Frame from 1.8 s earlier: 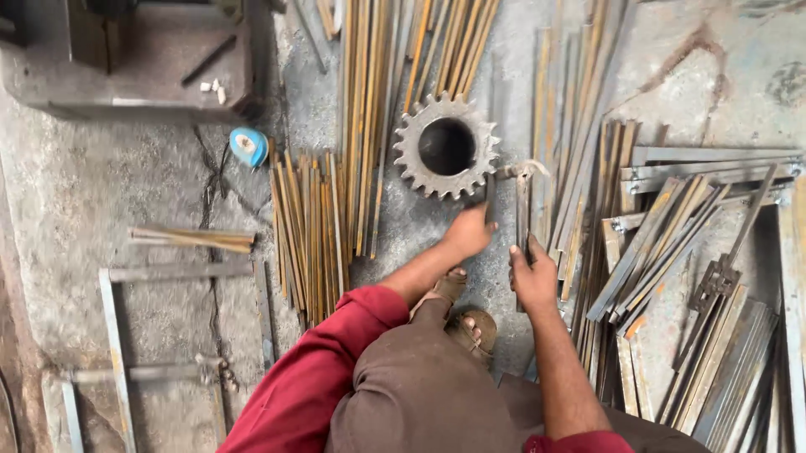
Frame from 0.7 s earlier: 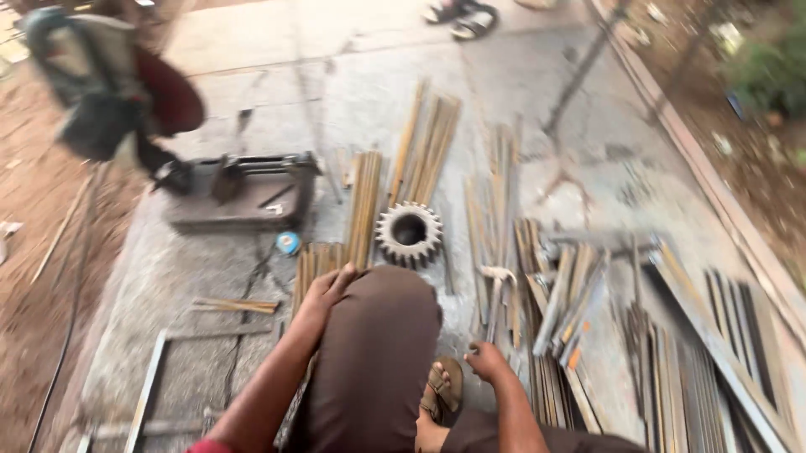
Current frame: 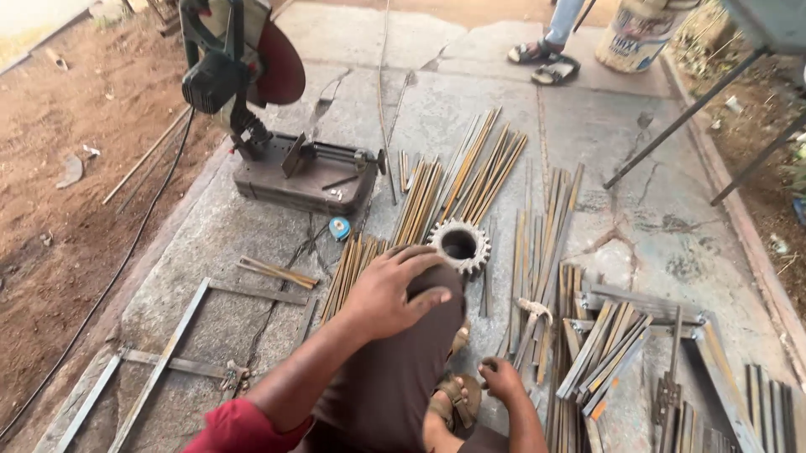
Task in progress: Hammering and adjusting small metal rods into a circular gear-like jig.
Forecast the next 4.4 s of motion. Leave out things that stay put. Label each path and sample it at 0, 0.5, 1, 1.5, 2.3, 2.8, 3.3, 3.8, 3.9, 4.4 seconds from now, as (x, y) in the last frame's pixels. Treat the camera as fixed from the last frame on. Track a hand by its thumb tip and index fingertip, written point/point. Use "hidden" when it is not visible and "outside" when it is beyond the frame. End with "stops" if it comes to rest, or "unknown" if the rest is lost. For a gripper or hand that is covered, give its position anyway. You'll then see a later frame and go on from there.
claw hammer with metal handle: (528, 335) (528, 335) (528, 335) (528, 335) (528, 335) (528, 335) (545, 331) (522, 232) (506, 244) (513, 268)
flat steel strip with orange rust patches: hidden hidden hidden hidden (523, 304) (478, 261) (476, 260) stops
left hand: (448, 299)/(439, 257) (501, 339)/(509, 289) (480, 285)/(486, 245) (418, 205)/(407, 192) (461, 251)/(467, 237) (475, 286)/(477, 299) (464, 286)/(460, 294) (462, 288)/(458, 296) (459, 291)/(455, 300) (455, 285)/(449, 282)
right hand: (479, 365)/(481, 360) (463, 385)/(463, 379) (492, 315)/(496, 304) (550, 315)/(557, 317) (526, 308)/(534, 307) (480, 290)/(481, 290) (528, 346)/(541, 349) (514, 252)/(528, 238) (510, 257)/(517, 242) (505, 285)/(518, 269)

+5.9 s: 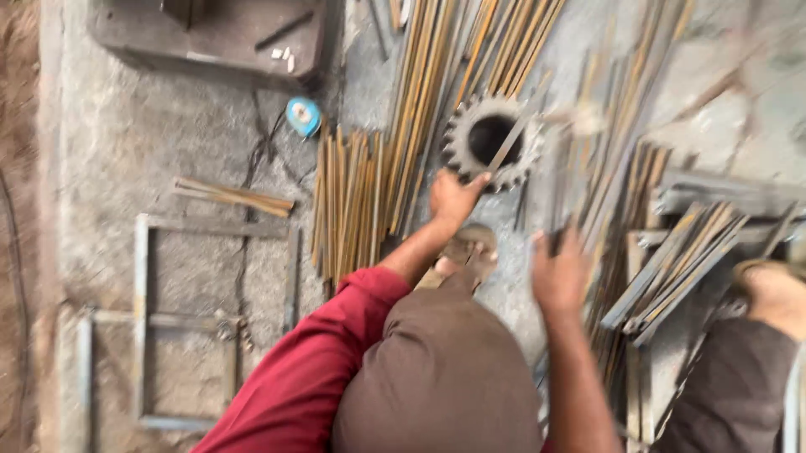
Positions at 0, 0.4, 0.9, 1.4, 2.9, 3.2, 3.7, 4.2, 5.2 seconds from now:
claw hammer with metal handle: (564, 176) (540, 198) (546, 198) (560, 271) (554, 268) (747, 241) (614, 200) (626, 241) (618, 184)
flat steel strip with orange rust patches: (508, 143) (510, 142) (507, 138) (539, 140) (509, 174) (514, 174) (505, 179) (497, 180) (495, 187)
left hand: (486, 179)/(452, 180) (486, 187)/(473, 206) (483, 186)/(469, 207) (536, 144)/(550, 162) (481, 214)/(478, 218) (481, 215)/(474, 222) (475, 221)/(471, 227) (468, 217)/(462, 232) (464, 220)/(458, 241)
right hand: (534, 238)/(551, 229) (537, 247)/(546, 250) (529, 250)/(544, 250) (539, 303)/(544, 309) (546, 277)/(545, 280) (633, 257)/(638, 245) (577, 232)/(592, 232) (591, 290)/(593, 294) (569, 236)/(585, 232)

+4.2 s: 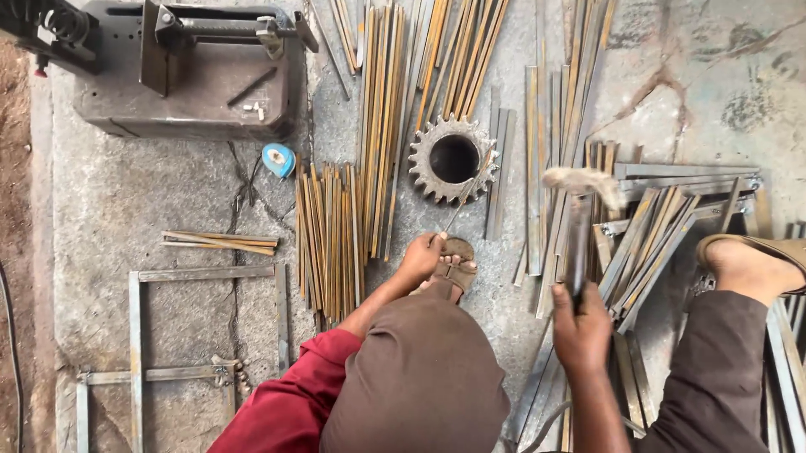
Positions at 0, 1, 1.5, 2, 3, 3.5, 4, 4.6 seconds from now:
claw hammer with metal handle: (579, 239) (567, 190) (517, 201) (527, 288) (532, 284) (526, 212) (528, 171) (508, 196)
flat steel strip with orange rust patches: (465, 199) (466, 206) (468, 202) (470, 203) (480, 160) (466, 141) (467, 142) (462, 163)
left hand: (443, 235)/(440, 250) (442, 239)/(439, 260) (437, 246)/(432, 262) (470, 215)/(483, 221) (478, 178)/(485, 186) (452, 189)/(437, 197) (452, 203)/(446, 214) (449, 217)/(443, 227)
right hand: (555, 287)/(558, 291) (531, 241)/(546, 237) (524, 239)/(538, 239) (522, 323)/(523, 333) (519, 323)/(522, 324) (504, 255)/(520, 246) (505, 218)/(518, 210) (497, 240)/(505, 246)

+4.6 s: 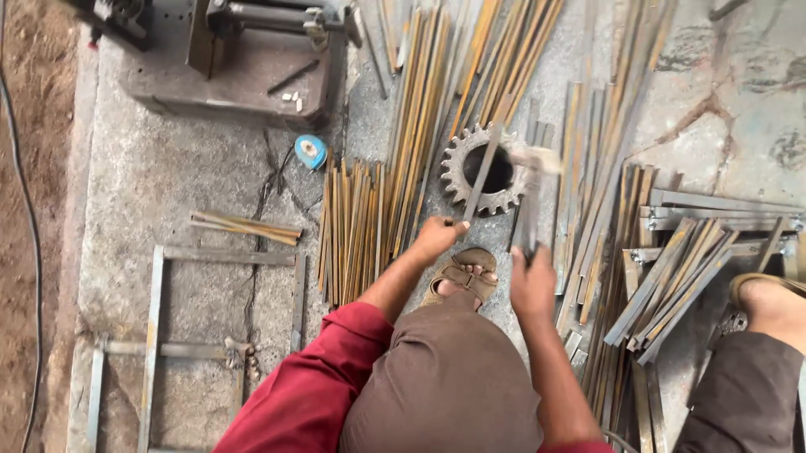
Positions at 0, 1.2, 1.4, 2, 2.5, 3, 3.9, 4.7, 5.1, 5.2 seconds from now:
claw hammer with metal handle: (531, 208) (546, 229) (510, 197) (546, 258) (572, 252) (545, 197) (558, 204) (536, 278) (531, 288) (541, 285)
flat steel strip with orange rust patches: (485, 170) (485, 164) (485, 187) (496, 182) (504, 186) (490, 189) (500, 202) (498, 209) (539, 188) (535, 190)
left hand: (467, 224)/(460, 234) (472, 215)/(470, 226) (474, 225)/(470, 235) (485, 204)/(494, 219) (497, 217)/(505, 226) (473, 224)/(474, 244) (469, 246)/(475, 266) (481, 239)/(501, 246) (536, 200)/(546, 207) (529, 209)/(539, 215)
right hand: (517, 252)/(525, 258) (522, 274)/(533, 274) (507, 240)/(521, 236) (527, 300)/(535, 306) (551, 301)/(555, 302) (537, 241)/(542, 242) (538, 255)/(553, 257) (528, 317)/(538, 327) (526, 327)/(535, 336) (532, 323)/(539, 331)

